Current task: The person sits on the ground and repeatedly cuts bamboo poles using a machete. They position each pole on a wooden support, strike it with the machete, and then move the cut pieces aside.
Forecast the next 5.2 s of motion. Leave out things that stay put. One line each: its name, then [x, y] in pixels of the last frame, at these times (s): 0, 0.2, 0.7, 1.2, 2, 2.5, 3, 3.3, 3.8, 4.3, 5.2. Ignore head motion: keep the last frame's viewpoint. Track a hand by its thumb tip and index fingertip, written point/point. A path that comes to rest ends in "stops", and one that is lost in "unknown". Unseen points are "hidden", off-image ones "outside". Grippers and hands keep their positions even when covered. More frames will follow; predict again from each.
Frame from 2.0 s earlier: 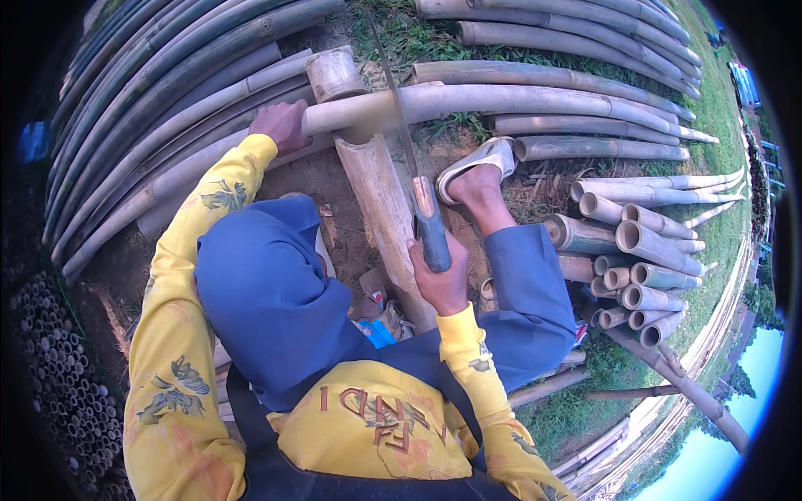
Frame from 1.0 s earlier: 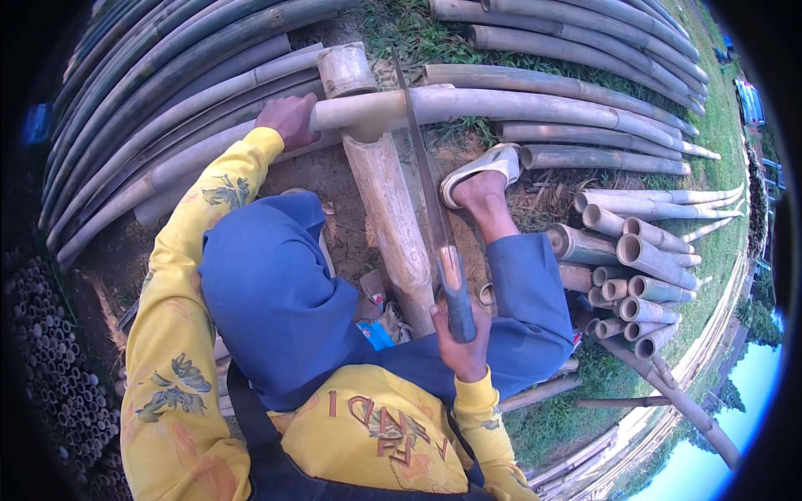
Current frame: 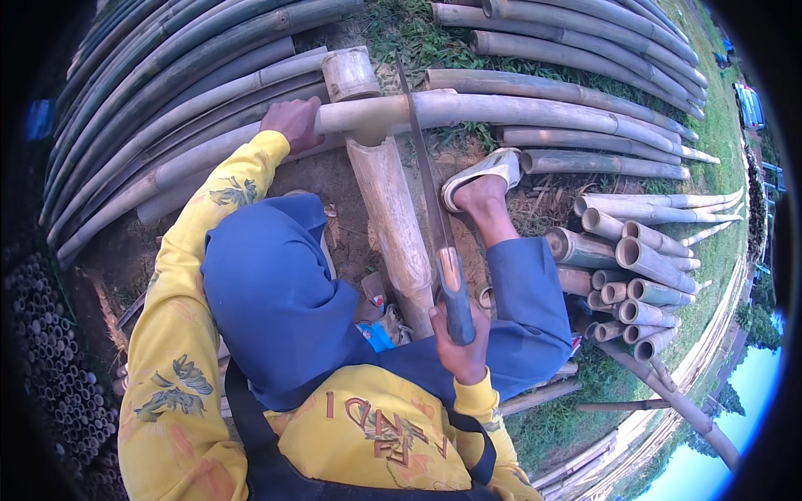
hand saw (machete-like blade) with dark handle: [441, 238] [451, 238] [440, 189] [451, 217] [446, 251] [443, 260] [450, 261] [430, 115] [427, 120] [436, 174] [454, 283]
long pale bamboo pole: [476, 109] [481, 111] [464, 111] [470, 108] [475, 108] [474, 107] [477, 109] [486, 107] [485, 110] [487, 138] [486, 155]
left hand: [318, 135]/[308, 114] [325, 135]/[315, 112] [330, 135]/[321, 115] [327, 137]/[319, 114] [318, 137]/[309, 115] [319, 136]/[312, 114] [319, 135]/[310, 114] [324, 131]/[315, 109] [324, 134]/[313, 114] [323, 169]/[315, 143] [316, 196]/[312, 172]
right hand: [430, 305]/[440, 300] [444, 304]/[452, 296] [457, 283]/[462, 284] [449, 293]/[454, 292] [440, 312]/[447, 289] [436, 318]/[443, 299] [445, 327]/[452, 302] [430, 188]/[439, 193] [426, 188]/[436, 193] [435, 247]/[444, 248] [451, 338]/[457, 330]

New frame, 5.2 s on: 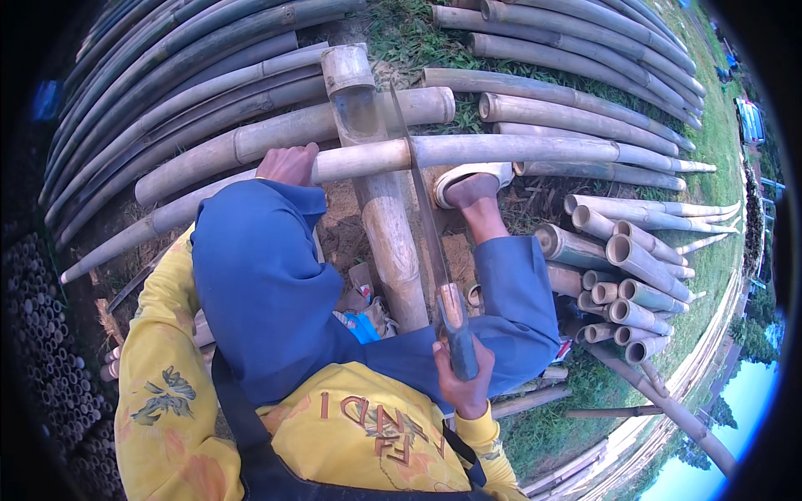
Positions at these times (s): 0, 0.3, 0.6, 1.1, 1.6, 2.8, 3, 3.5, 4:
hand saw (machete-like blade) with dark handle: [440, 269] [425, 207] [424, 200] [430, 193] [433, 201] [428, 206] [441, 294] [445, 309] [443, 306]
right hand: [435, 326]/[442, 317] [422, 279]/[433, 282] [428, 282]/[433, 274] [430, 274]/[437, 274] [433, 283]/[438, 278] [427, 280]/[434, 272] [442, 354]/[449, 335] [443, 375]/[450, 359] [441, 364]/[448, 347]

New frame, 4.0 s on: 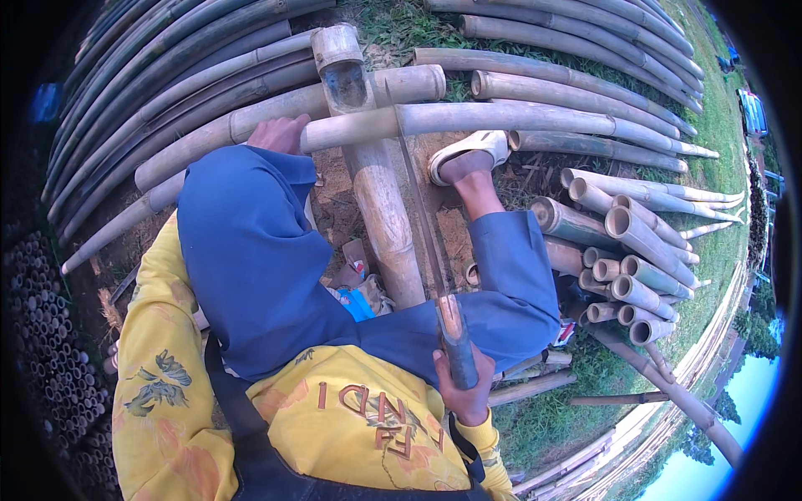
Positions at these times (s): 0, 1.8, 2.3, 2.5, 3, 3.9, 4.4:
hand saw (machete-like blade) with dark handle: [437, 278] [413, 139] [414, 155] [438, 277] [440, 277] [418, 205] [415, 190]
right hand: [435, 339]/[442, 321] [412, 227]/[421, 225] [415, 239]/[423, 236] [436, 343]/[441, 325] [436, 342]/[442, 325] [419, 274]/[424, 265] [416, 260]/[421, 254]

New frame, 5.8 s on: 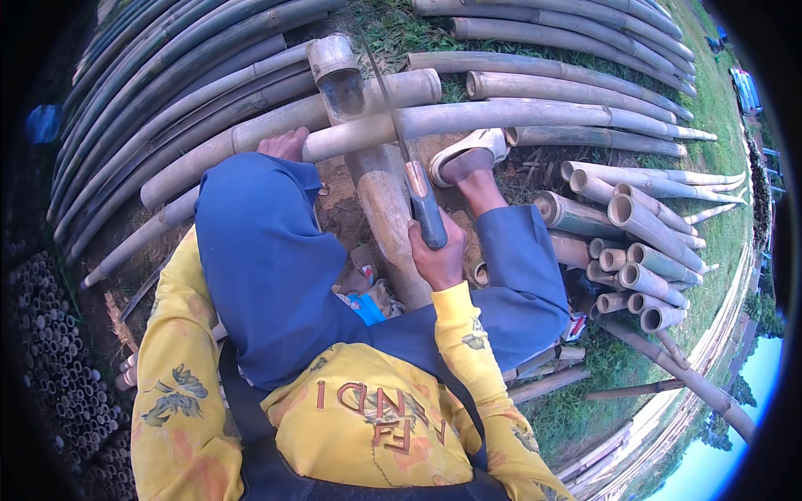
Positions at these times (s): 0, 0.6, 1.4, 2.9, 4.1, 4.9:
hand saw (machete-like blade) with dark handle: [409, 160] [422, 244] [397, 158] hidden hidden hidden
long pale bamboo pole: [462, 116] [449, 113] [553, 88] stops
cut length of pale bamboo: hidden hidden [179, 217] [177, 217] [215, 171] [181, 122]
left hand: [294, 161]/[294, 145] [287, 163]/[288, 149] [293, 161]/[291, 146] [294, 154]/[296, 126] [126, 208]/[139, 200] [164, 153]/[150, 135]
right hand: [411, 235]/[415, 231] [424, 303]/[427, 292] [408, 223]/[413, 220] [488, 375]/[498, 366] [394, 149]/[376, 111] outside

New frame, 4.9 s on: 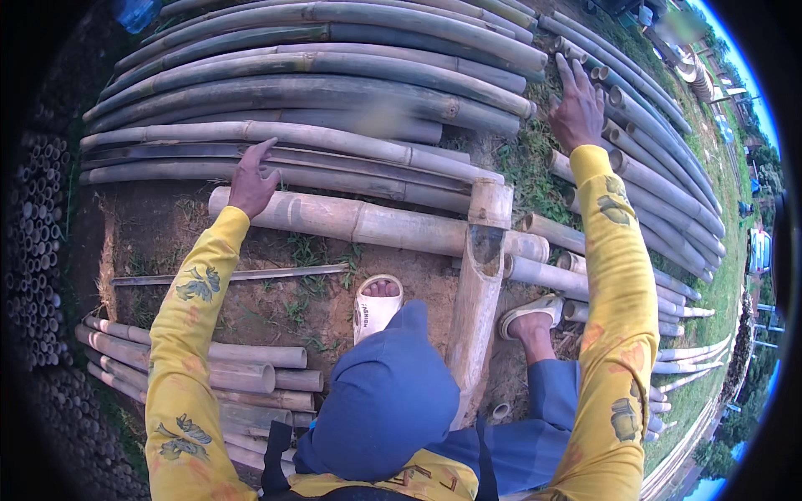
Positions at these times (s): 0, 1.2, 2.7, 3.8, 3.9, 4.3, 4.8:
long pale bamboo pole: [570, 283] [641, 301] [480, 261] [371, 234] [373, 227] [354, 219] [361, 217]
thin flat bamboo strip: [238, 276] [238, 276] [238, 276] [238, 276] [238, 276] [236, 269] [249, 263]
left hand: [284, 170]/[278, 138] [556, 281]/[564, 260] [164, 190]/[182, 162] [245, 217]/[256, 180] [223, 213]/[232, 176] [250, 267]/[233, 281] [255, 259]/[256, 262]
right hand: [555, 99]/[562, 59] [561, 438]/[576, 432] [555, 324]/[580, 289] [480, 268]/[475, 236] [447, 258]/[442, 231] [410, 233]/[398, 204] [395, 276]/[385, 233]

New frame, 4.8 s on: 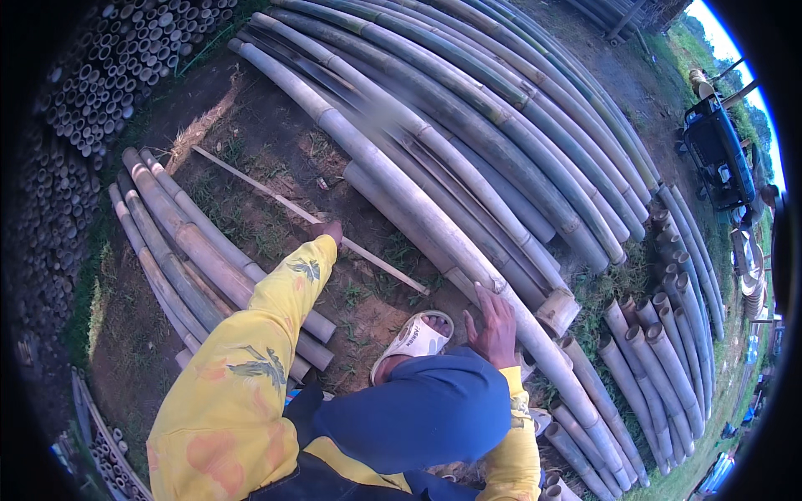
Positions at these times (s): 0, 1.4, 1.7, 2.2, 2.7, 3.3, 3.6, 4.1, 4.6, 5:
long pale bamboo pole: [464, 257] [479, 281] stops
thin flat bamboo strip: [320, 225] [349, 276] [362, 282] [334, 249] stops
slender tan bamboo measuring stick: [420, 157] [420, 157] [409, 159] [439, 151] [437, 198] [442, 216] [460, 225] [453, 234] stops
left hand: [334, 226]/[331, 229] [359, 292]/[344, 297] [387, 299]/[385, 285] [386, 149]/[382, 150] [435, 178]/[443, 189] [441, 207]/[451, 218] [461, 215]/[469, 230] [512, 318]/[525, 283] [498, 334]/[519, 295] [499, 330]/[515, 300]
right hand: [459, 318]/[476, 281] [532, 331]/[540, 320] [540, 262]/[537, 262] [550, 248]/[555, 238] [571, 394]/[584, 382] [568, 410]/[586, 396] [571, 408]/[586, 392] [560, 376]/[571, 362] [554, 371]/[564, 359] [549, 408]/[577, 391]

